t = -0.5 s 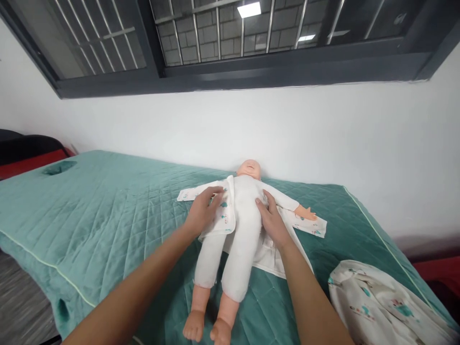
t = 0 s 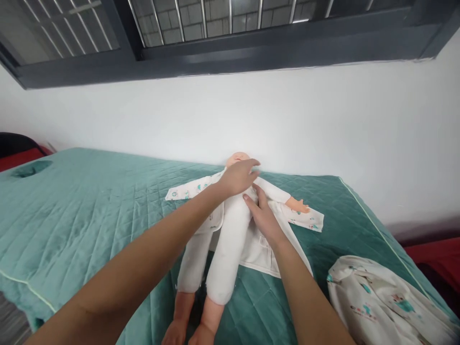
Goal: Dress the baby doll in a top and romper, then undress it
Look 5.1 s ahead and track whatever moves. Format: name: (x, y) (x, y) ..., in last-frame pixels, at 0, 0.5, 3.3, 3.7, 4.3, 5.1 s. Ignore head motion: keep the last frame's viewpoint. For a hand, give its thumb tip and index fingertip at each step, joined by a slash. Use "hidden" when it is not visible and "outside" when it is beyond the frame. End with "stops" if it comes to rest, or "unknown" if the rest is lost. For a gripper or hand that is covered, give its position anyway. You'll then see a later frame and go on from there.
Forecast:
baby doll: (231, 211) (228, 211) hidden hidden (219, 226) (219, 226)
white printed baby top: (254, 235) (254, 235) (264, 213) (232, 202) (230, 195) (232, 200)
left hand: (258, 172)/(261, 166) (282, 198)/(289, 199) unknown
right hand: (246, 194)/(252, 182) (247, 202)/(246, 184) (267, 188)/(261, 174) (233, 208)/(231, 180) (211, 218)/(207, 199) (244, 242)/(250, 226)

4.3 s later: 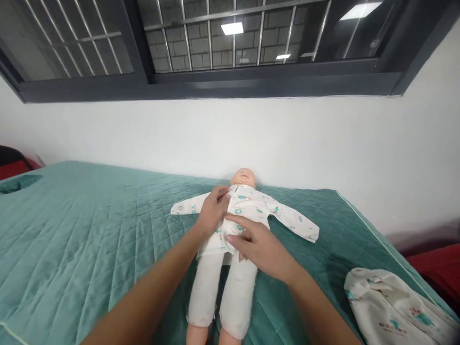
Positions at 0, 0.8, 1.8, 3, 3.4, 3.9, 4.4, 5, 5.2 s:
white printed baby top: (241, 211) (241, 215) (240, 219) (245, 218) stops
left hand: (229, 195)/(230, 189) (209, 258)/(214, 232) (194, 255)/(190, 257) (185, 199)/(192, 197) (174, 201)/(178, 195) (170, 202)/(173, 195) (169, 203)/(170, 197) (167, 205)/(161, 198) (173, 205)/(168, 195)
right hand: (229, 235)/(222, 216) (261, 260)/(264, 242) (275, 276)/(273, 263) (283, 211)/(272, 205) (302, 209)/(290, 199) (315, 213)/(305, 200) (315, 212)/(304, 201) (316, 214)/(321, 207) (301, 210)/(314, 200)

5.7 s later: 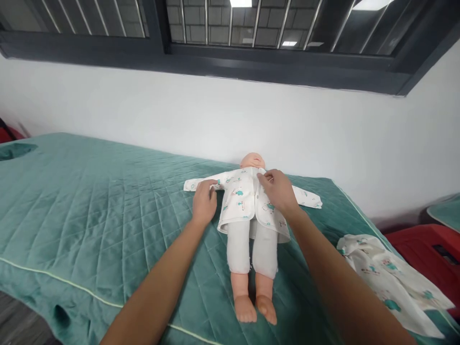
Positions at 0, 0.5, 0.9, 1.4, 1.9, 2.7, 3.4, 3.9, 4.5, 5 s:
white printed baby pants: (388, 278) (388, 278) (388, 278) (388, 278) (388, 278) (388, 278) (388, 278) (379, 276) hidden hidden
left hand: (212, 189)/(218, 183) (239, 218)/(242, 207) (241, 224)/(246, 210) (231, 208)/(232, 208) (200, 197)/(196, 193) (226, 219)/(229, 215) (224, 216)/(224, 217) (230, 270)/(233, 269) unknown
right hand: (260, 175)/(262, 178) (251, 177)/(252, 182) (248, 195)/(260, 196) (259, 212)/(261, 212) (300, 204)/(304, 204) (285, 214)/(288, 205) (287, 238)/(280, 231) (403, 278)/(413, 292) (458, 302)/(388, 302) unknown

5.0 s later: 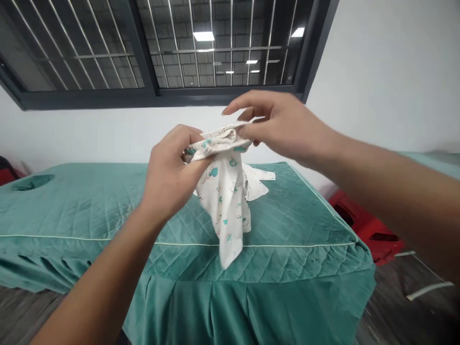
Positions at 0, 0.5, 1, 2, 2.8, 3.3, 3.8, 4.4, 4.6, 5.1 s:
white printed baby pants: (224, 187) (203, 193) (226, 191) (227, 209) (226, 204) (227, 209) (216, 211) (223, 205) (224, 206) (229, 235)
left hand: (214, 151)/(211, 150) (197, 129)/(201, 145) (180, 126)/(183, 117) (235, 196)/(240, 196) (224, 178)/(227, 176) (223, 186)/(233, 188) (218, 190)/(224, 190) (214, 181)/(224, 182) (223, 187)/(231, 190) (239, 214)/(236, 217)
right hand: (231, 139)/(227, 119) (227, 160)/(231, 156) (230, 151)/(252, 162) (231, 169)/(231, 180) (229, 177)/(225, 183) (229, 173)/(224, 175) unknown

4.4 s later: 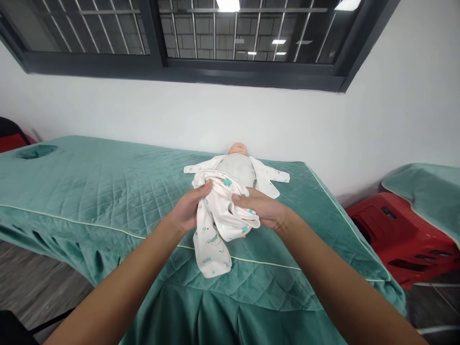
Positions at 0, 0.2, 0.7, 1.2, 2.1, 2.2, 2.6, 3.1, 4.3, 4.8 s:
white printed baby pants: (221, 216) (223, 218) (226, 245) (227, 243) (226, 210) (225, 209) (221, 206) (220, 204) (223, 206) (232, 216)
left hand: (214, 182)/(227, 183) (225, 191)/(236, 194) (242, 221)/(238, 224) (247, 224)/(248, 225) (242, 186)/(239, 185) (237, 187)/(234, 187) (226, 182)/(227, 184) (222, 192)/(227, 191) (219, 190)/(222, 193) (231, 204)/(234, 210)
right hand: (227, 199)/(218, 208) (234, 208)/(224, 202) (241, 224)/(236, 224) (249, 220)/(244, 216) (254, 194)/(254, 195) (253, 195)/(254, 194) (226, 189)/(225, 187) (229, 184)/(232, 182) (222, 193)/(221, 191) (228, 204)/(231, 201)

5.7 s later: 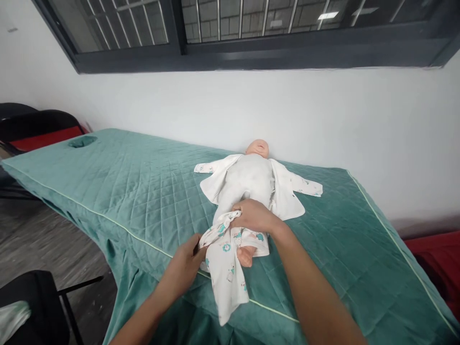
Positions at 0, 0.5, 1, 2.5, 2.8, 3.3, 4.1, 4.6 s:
white printed baby pants: (230, 254) (228, 239) (232, 225) (240, 223) (237, 222) (239, 211) (240, 214) (243, 217)
left hand: (212, 242)/(206, 251) (210, 214)/(213, 214) (214, 203)/(218, 197) (236, 186)/(235, 196) (247, 208)/(240, 205) (236, 169)/(230, 175) (231, 171)/(226, 177) (225, 185)/(226, 182)
right hand: (227, 224)/(235, 223) (230, 218)/(233, 218) (242, 201)/(245, 205) (256, 193)/(254, 198) (252, 203)/(254, 203) (268, 182)/(270, 182) (268, 182)/(272, 180) (270, 192)/(271, 190)

